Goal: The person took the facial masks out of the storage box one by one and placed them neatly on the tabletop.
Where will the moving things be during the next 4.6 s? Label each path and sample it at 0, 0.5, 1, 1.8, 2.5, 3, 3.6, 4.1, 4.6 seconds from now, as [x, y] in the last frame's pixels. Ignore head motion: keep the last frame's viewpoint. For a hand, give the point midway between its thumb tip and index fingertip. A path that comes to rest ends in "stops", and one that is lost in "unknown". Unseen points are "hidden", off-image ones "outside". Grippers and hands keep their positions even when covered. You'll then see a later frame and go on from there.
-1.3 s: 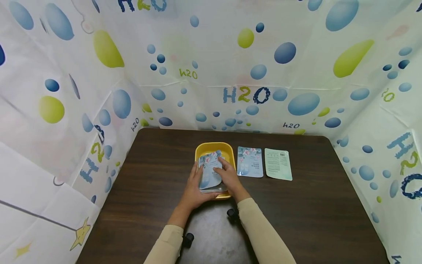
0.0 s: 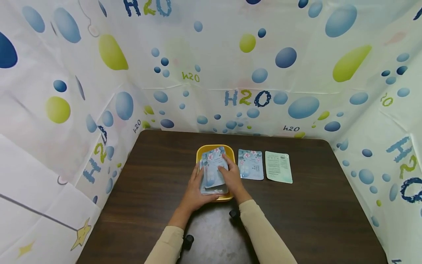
blue floral facial mask packet: [215, 167] [218, 162] [221, 157] [229, 149] [239, 144] [247, 141] [256, 138] [268, 136] [280, 138]
right hand: [215, 159] [219, 154] [221, 149] [231, 142] [241, 137] [250, 134] [259, 132] [272, 130] [284, 131]

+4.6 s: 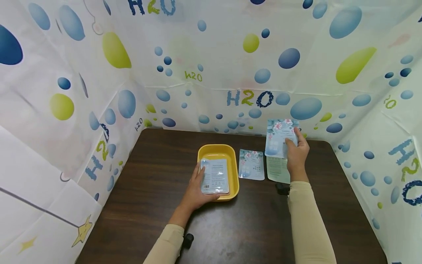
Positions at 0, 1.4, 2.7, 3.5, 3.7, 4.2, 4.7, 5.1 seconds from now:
blue floral facial mask packet: [282, 139] [301, 146] [305, 167] [306, 174] stops
right hand: [286, 132] [307, 141] [310, 165] [309, 173] [309, 174] [303, 173] [305, 171] [309, 169]

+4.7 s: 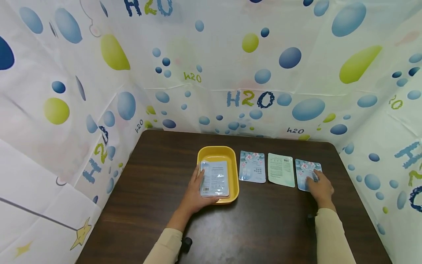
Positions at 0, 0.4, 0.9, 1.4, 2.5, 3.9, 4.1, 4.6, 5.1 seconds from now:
right hand: [308, 174] [311, 172] [317, 168] [320, 162] [300, 143] [244, 142] [236, 146] [221, 159] [218, 165]

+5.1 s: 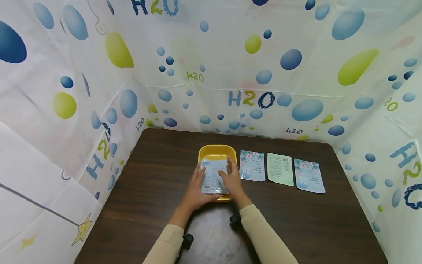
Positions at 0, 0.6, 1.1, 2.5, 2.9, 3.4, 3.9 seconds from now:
pale blue facial mask packet with printed text: [215, 177] [215, 176] [213, 174] [217, 175] [221, 173] [233, 170] [238, 166]
right hand: [219, 163] [217, 164] [215, 165] [215, 161] [222, 158] [235, 156] [246, 157]

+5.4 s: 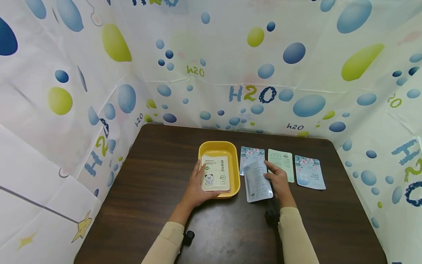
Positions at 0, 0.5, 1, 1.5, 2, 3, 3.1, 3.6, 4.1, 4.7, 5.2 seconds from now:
pale blue facial mask packet with printed text: [258, 181] [255, 187] [254, 191] stops
right hand: [260, 168] [259, 174] [255, 178] [254, 182] [254, 183] [262, 178] [263, 177] [267, 174] [269, 167] [269, 158] [261, 150]

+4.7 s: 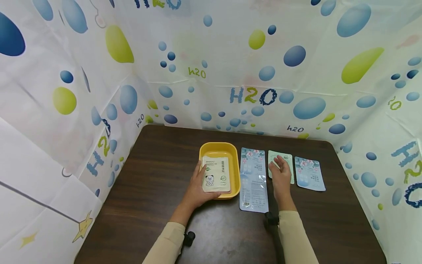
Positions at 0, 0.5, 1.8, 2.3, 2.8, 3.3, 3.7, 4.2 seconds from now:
right hand: [269, 159] [262, 151] [222, 159] [219, 160] [219, 160] [216, 162] stops

